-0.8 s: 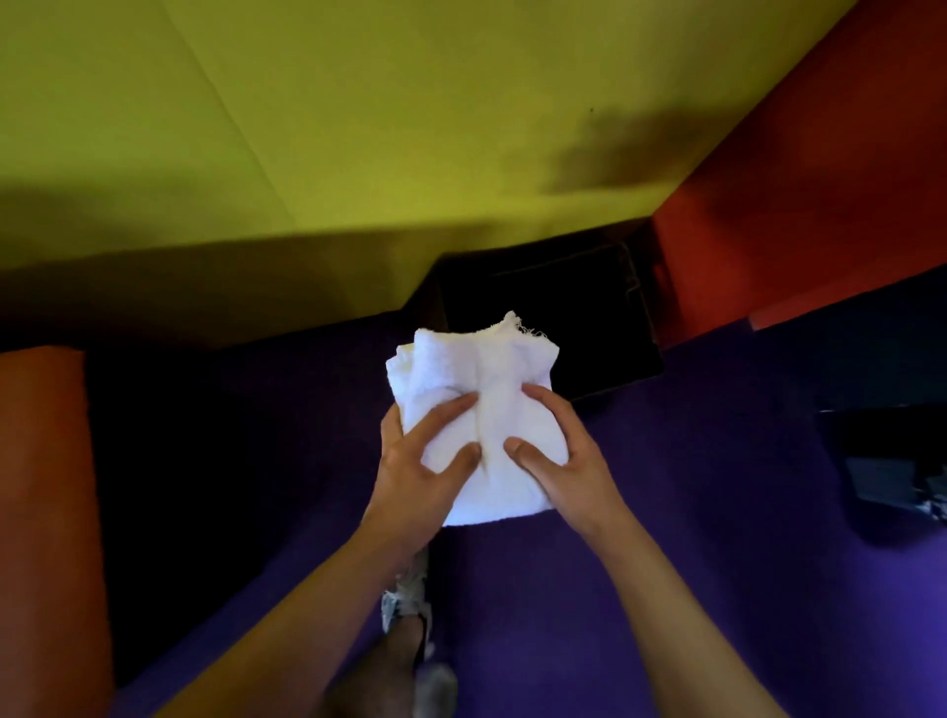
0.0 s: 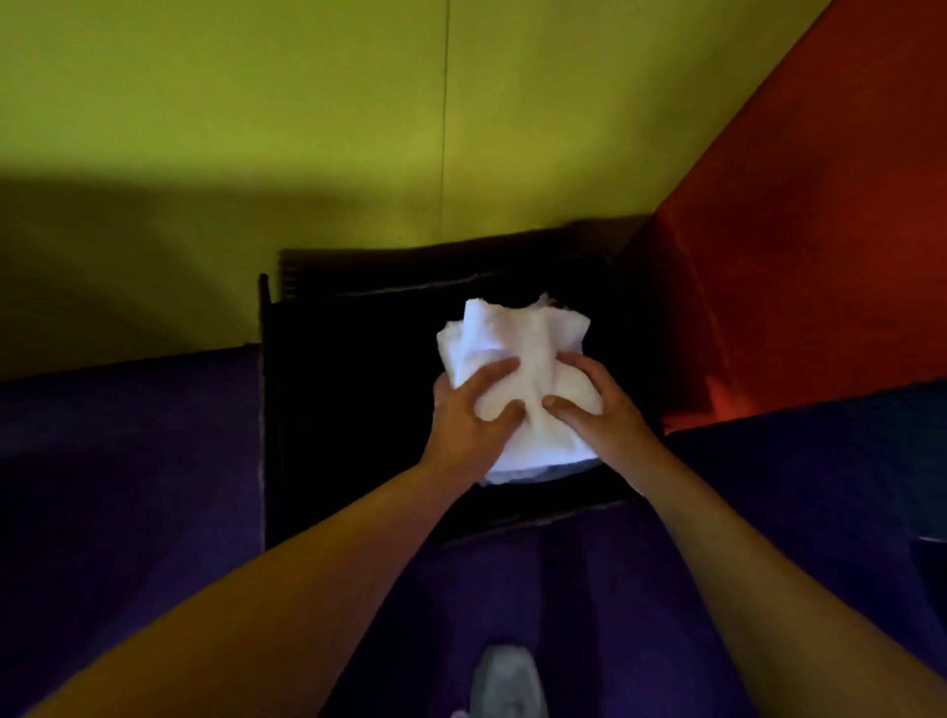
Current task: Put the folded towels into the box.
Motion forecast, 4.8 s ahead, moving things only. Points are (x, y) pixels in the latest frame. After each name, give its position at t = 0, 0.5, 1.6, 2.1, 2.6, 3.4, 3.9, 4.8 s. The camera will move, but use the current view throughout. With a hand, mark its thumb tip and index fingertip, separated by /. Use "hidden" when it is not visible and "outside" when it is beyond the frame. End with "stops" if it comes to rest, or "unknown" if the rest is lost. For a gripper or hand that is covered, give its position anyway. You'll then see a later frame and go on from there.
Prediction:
small stack of folded white towels: (518, 389) (522, 380) (542, 377) stops

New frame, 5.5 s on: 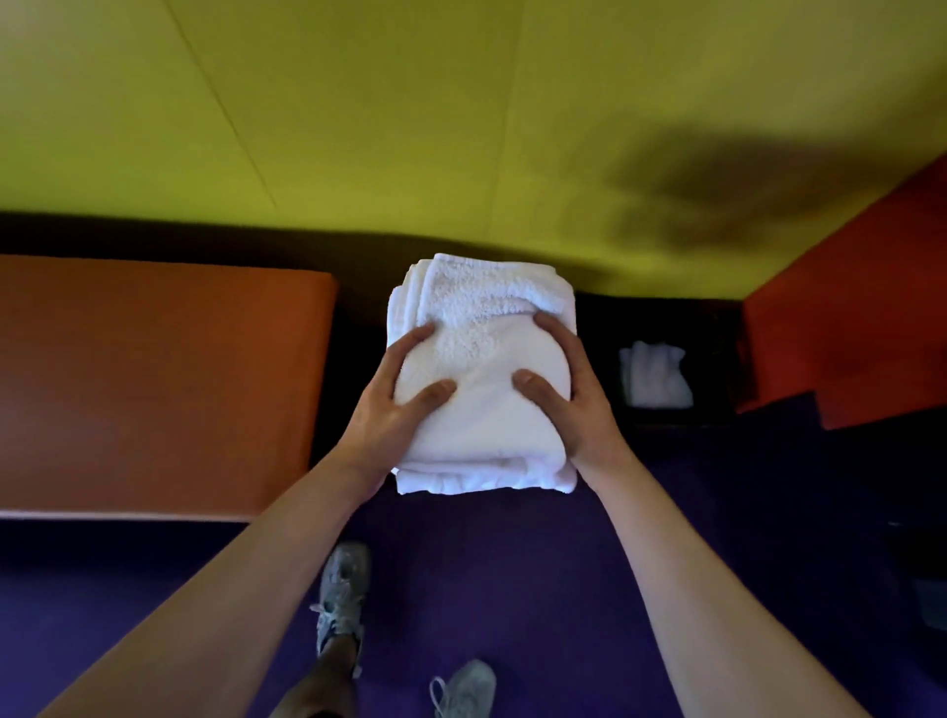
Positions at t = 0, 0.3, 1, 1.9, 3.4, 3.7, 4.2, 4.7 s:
large stack of folded white towels: (482, 373) (645, 350) (673, 344) (626, 381) (645, 388) (664, 392) (664, 392) hidden
dark brown woven box lid: hidden hidden (536, 367) (536, 367) (534, 385) (540, 384) (559, 386) (620, 379)
left hand: (455, 380)/(435, 322) (589, 365)/(562, 317) (643, 356)/(627, 329) (595, 379)/(576, 356) (564, 374)/(550, 357) (566, 370)/(557, 353) (606, 414)/(601, 388) (632, 410)/(624, 386)
right hand: (518, 373)/(539, 314) (643, 363)/(655, 318) (671, 352)/(677, 325) (612, 386)/(613, 363) (575, 414)/(563, 392) (586, 389)/(578, 370) (651, 310)/(645, 313) (726, 375)/(721, 374)

